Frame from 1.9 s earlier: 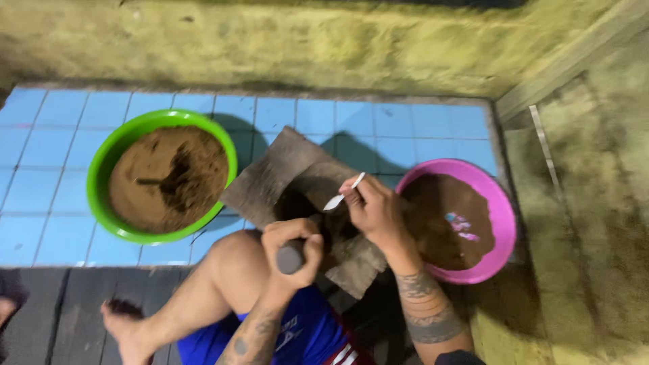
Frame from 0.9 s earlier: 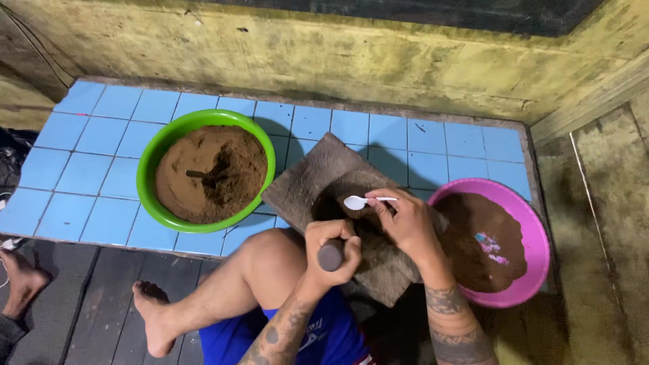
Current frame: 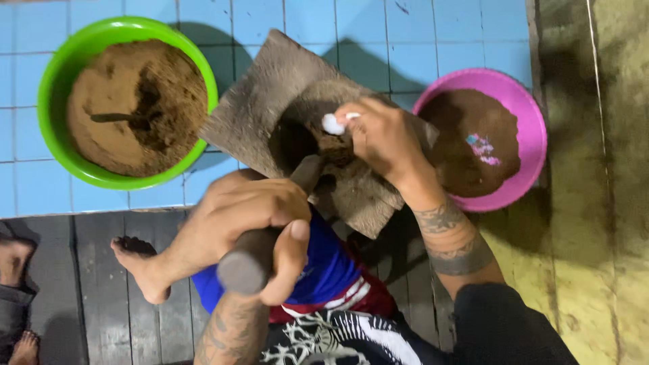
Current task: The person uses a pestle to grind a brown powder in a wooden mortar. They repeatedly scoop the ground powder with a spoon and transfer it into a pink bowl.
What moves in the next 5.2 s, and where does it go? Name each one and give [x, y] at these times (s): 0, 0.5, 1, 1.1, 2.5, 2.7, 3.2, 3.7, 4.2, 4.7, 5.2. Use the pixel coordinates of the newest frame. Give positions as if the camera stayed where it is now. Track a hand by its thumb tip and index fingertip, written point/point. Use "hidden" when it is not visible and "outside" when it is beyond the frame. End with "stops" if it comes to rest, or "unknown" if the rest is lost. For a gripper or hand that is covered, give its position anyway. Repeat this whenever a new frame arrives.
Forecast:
dark wooden pestle: [262, 243] [265, 249] [285, 248] [289, 244] [276, 254] [285, 212] [311, 211] [307, 196] [296, 205] [315, 213] [274, 205]
white plastic spoon: [341, 121] [346, 120] [343, 136] [338, 124] [338, 126] [339, 128] [335, 129] [336, 134] [332, 139] [333, 146] [334, 134]
left hand: [305, 216]/[290, 244] [307, 216]/[297, 239] [327, 214]/[310, 240] [330, 211]/[315, 233] [319, 238]/[310, 251] [317, 187]/[307, 213] [339, 194]/[326, 213] [333, 182]/[321, 205] [326, 185]/[315, 212] [343, 194]/[324, 221] [303, 183]/[305, 210]
right hand: [341, 119]/[338, 125] [352, 121]/[345, 122] [341, 130]/[343, 135] [339, 130]/[333, 134] [338, 124]/[334, 131] [342, 127]/[338, 134] [338, 137]/[336, 137] [345, 144]/[336, 143] [342, 151]/[332, 149] [347, 148]/[334, 156] [334, 142]/[338, 146]

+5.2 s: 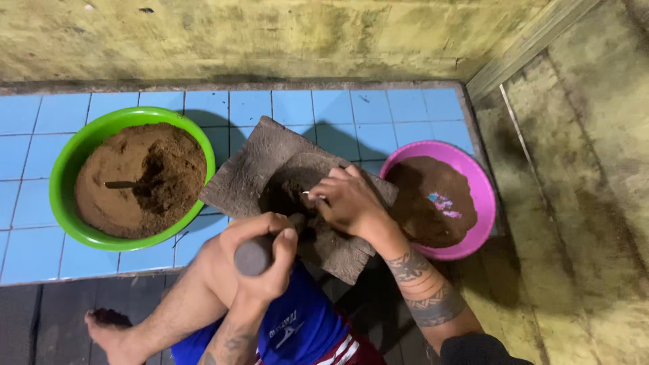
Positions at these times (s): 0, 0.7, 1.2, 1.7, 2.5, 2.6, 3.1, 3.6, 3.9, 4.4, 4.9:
dark wooden pestle: [263, 247] [293, 237] [292, 236] [277, 247] [282, 274] [285, 258] [293, 249] [254, 237] [267, 267] [271, 271] [274, 265]
left hand: [286, 228]/[288, 251] [318, 228]/[309, 245] [317, 223]/[304, 244] [307, 224]/[295, 246] [311, 252]/[290, 274] [310, 238]/[298, 258] [318, 232]/[298, 251] [280, 216]/[275, 234] [301, 240]/[291, 269] stops
right hand: [313, 200]/[317, 203] [305, 193]/[306, 193] [315, 187]/[310, 189] [320, 191]/[313, 193] [327, 206]/[319, 213] [317, 194]/[313, 193] [323, 199]/[308, 191] [325, 202]/[312, 194] [321, 197]/[320, 204] [324, 186]/[320, 193] [318, 192]/[311, 189]

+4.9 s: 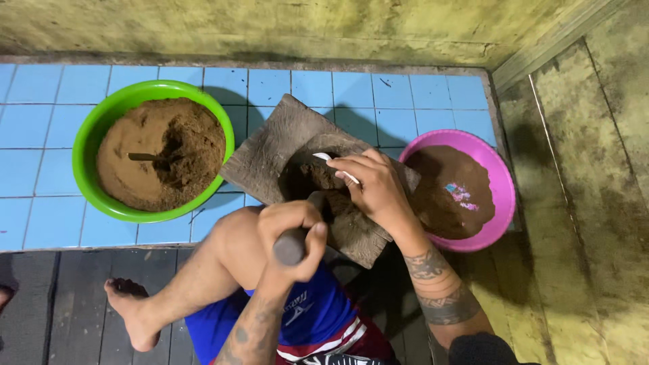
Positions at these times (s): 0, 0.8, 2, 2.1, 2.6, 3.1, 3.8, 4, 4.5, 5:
dark wooden pestle: [295, 239] [310, 240] [287, 218] [277, 226] [282, 247] [281, 230] stops
white plastic spoon: [336, 165] [333, 179] [333, 180] [335, 180] [334, 184] [316, 174] [341, 178] [329, 170] [333, 170] [361, 179]
left hand: [323, 219]/[313, 244] [336, 223]/[323, 246] [312, 201]/[308, 220] [309, 205]/[299, 231] [315, 219]/[305, 249] [310, 209]/[301, 233] [311, 212]/[301, 234] [309, 213]/[299, 235] [313, 209]/[304, 231] [314, 212]/[304, 233]
right hand: [338, 171]/[330, 167] [338, 178]/[334, 182] [345, 191]/[336, 190] [348, 194]/[339, 188] [340, 186]/[336, 191] [309, 176]/[313, 182] [337, 180]/[336, 184] [323, 172]/[323, 181] [331, 172]/[324, 174] [362, 178]/[354, 172]

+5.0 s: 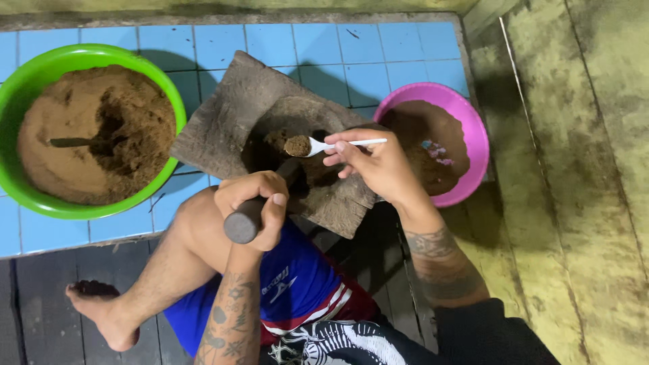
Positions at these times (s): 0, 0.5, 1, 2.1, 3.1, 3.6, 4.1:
white plastic spoon: [335, 145] [466, 127] [516, 165] [453, 162] [430, 174] [432, 150] [452, 135]
left hand: [285, 188]/[278, 212] [284, 192]/[278, 219] [292, 198]/[271, 218] [283, 194]/[274, 218] [284, 195]/[273, 219] [279, 211]/[269, 218] [288, 191]/[277, 219]
right hand: [336, 144]/[326, 137] [479, 130]/[467, 115] [519, 167]/[518, 156] [451, 174]/[453, 161] [428, 184]/[429, 174] [431, 158]/[436, 148] [452, 146]/[454, 137]

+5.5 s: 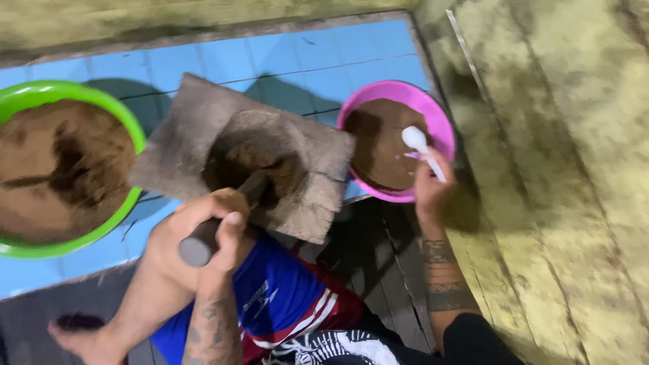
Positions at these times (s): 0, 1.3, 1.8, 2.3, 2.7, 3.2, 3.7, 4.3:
dark wooden pestle: [208, 234] [207, 235] [191, 227] [188, 236] [193, 227] [191, 230] stops
white plastic spoon: [422, 150] [258, 151] [258, 141] [321, 139] [463, 133] [467, 161] [434, 165] [425, 171]
left hand: [241, 220]/[233, 226] [233, 207]/[234, 233] [222, 196]/[222, 222] [221, 212]/[221, 237] [219, 198]/[216, 228] stops
right hand: [419, 161]/[422, 152] [251, 157]/[245, 159] [258, 137]/[254, 136] [333, 131]/[328, 125] [472, 130]/[467, 127] [477, 163]/[475, 158] [432, 169]/[435, 164] [422, 179]/[422, 175]

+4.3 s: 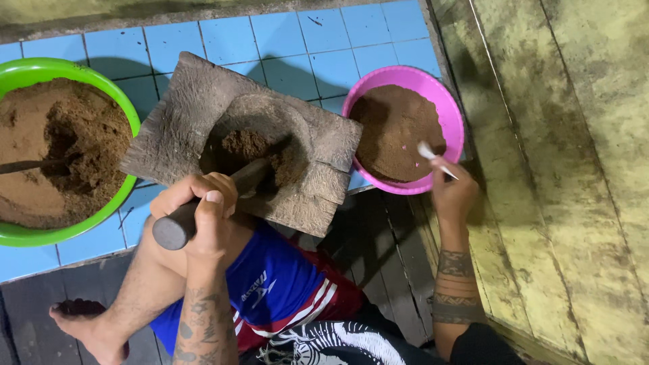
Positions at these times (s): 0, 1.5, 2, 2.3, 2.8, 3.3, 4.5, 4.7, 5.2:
dark wooden pestle: [190, 218] [202, 226] [171, 232] [204, 197] [161, 157] [169, 174] [187, 125] [171, 116] [182, 116]
white plastic spoon: [435, 159] [264, 145] [273, 147] [248, 130] [271, 171] [291, 157] [254, 170] [264, 167] [258, 177]
left hand: [221, 188]/[220, 213] [233, 191]/[236, 218] [210, 186]/[210, 226] [235, 169]/[233, 193] [197, 136]/[203, 158] [200, 143]/[206, 168] [213, 110]/[211, 134] [204, 99]/[208, 126] [211, 100]/[209, 126]
right hand: [431, 167]/[432, 163] [281, 150]/[271, 148] [277, 142]/[280, 148] [258, 125]/[252, 132] [272, 166]/[278, 179] [298, 145]/[296, 161] [257, 175]/[255, 172] [262, 172]/[263, 170] [260, 187]/[261, 185]

